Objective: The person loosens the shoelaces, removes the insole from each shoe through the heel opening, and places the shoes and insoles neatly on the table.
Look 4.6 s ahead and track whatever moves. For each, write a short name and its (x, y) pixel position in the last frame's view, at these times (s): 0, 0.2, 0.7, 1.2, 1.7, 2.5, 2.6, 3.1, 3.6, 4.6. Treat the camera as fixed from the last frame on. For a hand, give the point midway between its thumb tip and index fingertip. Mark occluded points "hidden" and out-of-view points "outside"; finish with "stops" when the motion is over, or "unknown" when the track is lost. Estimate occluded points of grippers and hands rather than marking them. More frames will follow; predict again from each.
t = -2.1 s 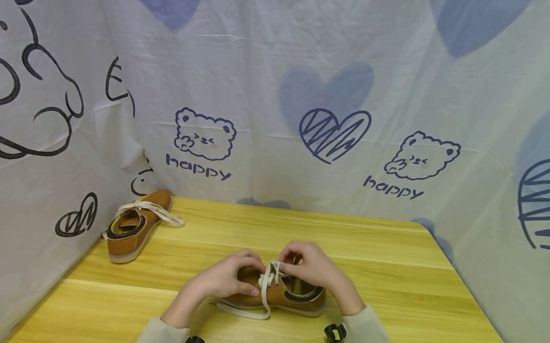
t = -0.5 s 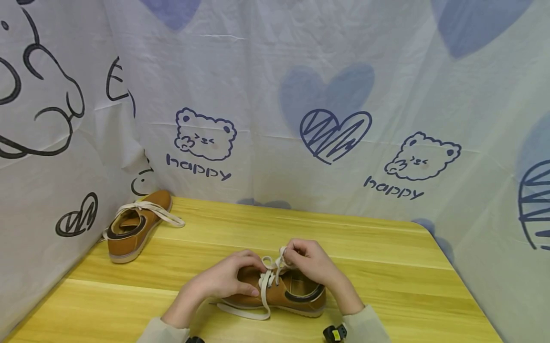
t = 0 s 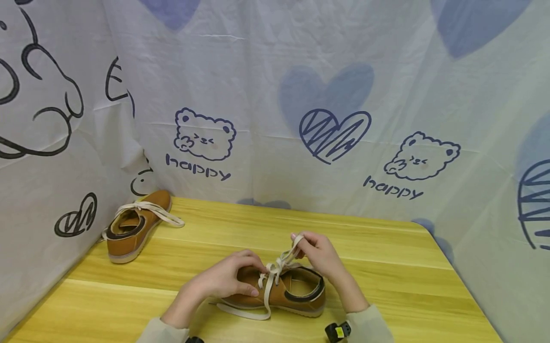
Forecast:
white shoelace: (278, 266) (280, 265) (284, 266) (286, 265) (291, 263) (301, 258) (302, 258) (311, 257) (319, 256) (317, 268)
right hand: (290, 240) (293, 238) (300, 230) (308, 224) (323, 218) (339, 217) (340, 217) (351, 217) (366, 219) (346, 241)

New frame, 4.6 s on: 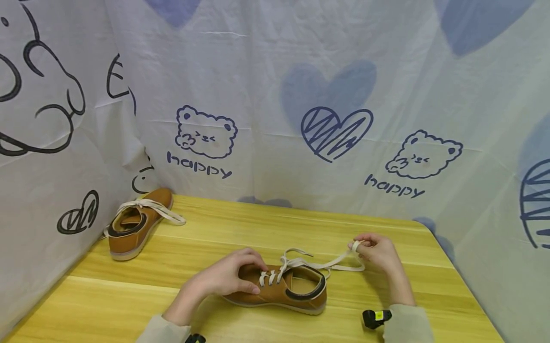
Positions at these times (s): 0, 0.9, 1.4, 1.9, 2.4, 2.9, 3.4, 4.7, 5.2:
brown leather shoe: (275, 290) (275, 289) (275, 289) (277, 287) (287, 280) stops
white shoelace: (318, 266) (290, 265) (290, 265) (290, 265) (294, 261) (299, 262) (291, 262) (286, 257) (287, 255)
left hand: (265, 276) (265, 276) (265, 275) (267, 273) (269, 258) (272, 253) (272, 253) (269, 259) (266, 258)
right hand: (347, 240) (300, 247) (287, 262) (289, 261) (301, 260) (302, 268) (289, 269) (291, 262) (299, 258)

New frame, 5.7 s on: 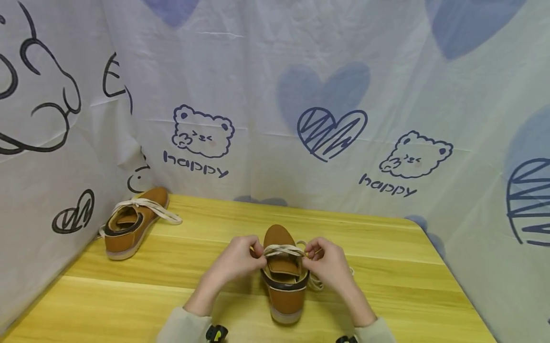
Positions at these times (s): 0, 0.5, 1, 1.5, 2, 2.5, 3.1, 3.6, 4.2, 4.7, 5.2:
brown leather shoe: (284, 272) (285, 269) (284, 269) (285, 269) (285, 270) (284, 271) (284, 272) (280, 274) (274, 276) (273, 276) (275, 272)
white shoelace: (284, 251) (285, 248) (283, 248) (283, 245) (282, 245) (282, 245) (281, 247) (273, 250) (266, 256) (267, 261) (271, 261)
left hand: (260, 254) (257, 250) (257, 254) (268, 250) (272, 220) (276, 222) (272, 225) (262, 230) (250, 241) (247, 255) (255, 261)
right hand: (301, 252) (306, 251) (305, 252) (298, 252) (296, 257) (295, 259) (294, 259) (294, 261) (294, 261) (299, 253) (300, 244)

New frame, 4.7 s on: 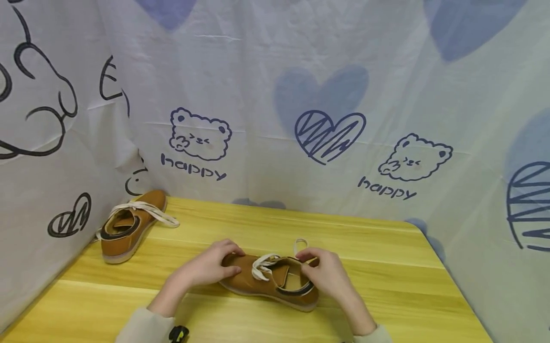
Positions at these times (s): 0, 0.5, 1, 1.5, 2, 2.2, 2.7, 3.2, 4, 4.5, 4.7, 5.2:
left hand: (244, 258) (252, 264) stops
right hand: (297, 257) (297, 248) (300, 243) (292, 258) (292, 262) (292, 263) (291, 266) (291, 266) (294, 264) (291, 263) (290, 262) (284, 260)

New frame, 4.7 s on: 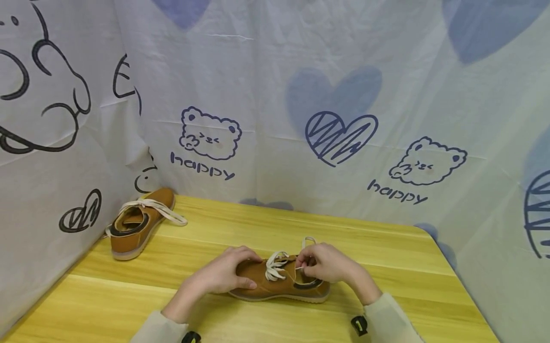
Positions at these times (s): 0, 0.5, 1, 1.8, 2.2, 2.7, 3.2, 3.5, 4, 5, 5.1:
right hand: (298, 264) (293, 262) (292, 259) (297, 254) (308, 252) (305, 255) (304, 271) (305, 274) (307, 273) (313, 269) (314, 269)

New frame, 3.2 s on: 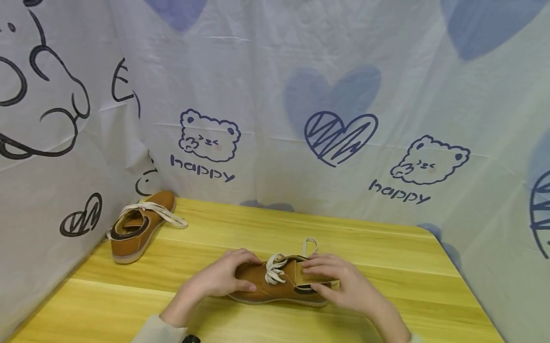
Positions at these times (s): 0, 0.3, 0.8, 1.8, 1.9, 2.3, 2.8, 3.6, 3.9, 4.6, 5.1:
tan insole: (305, 273) (304, 273) (303, 274) (305, 272) (305, 272) (307, 272) (310, 271) (316, 270) (320, 270) (327, 267) (333, 266)
right hand: (304, 273) (306, 276) (307, 275) (313, 271) (314, 271) (318, 270) (322, 269) (332, 265) (337, 263) (346, 260) (352, 260)

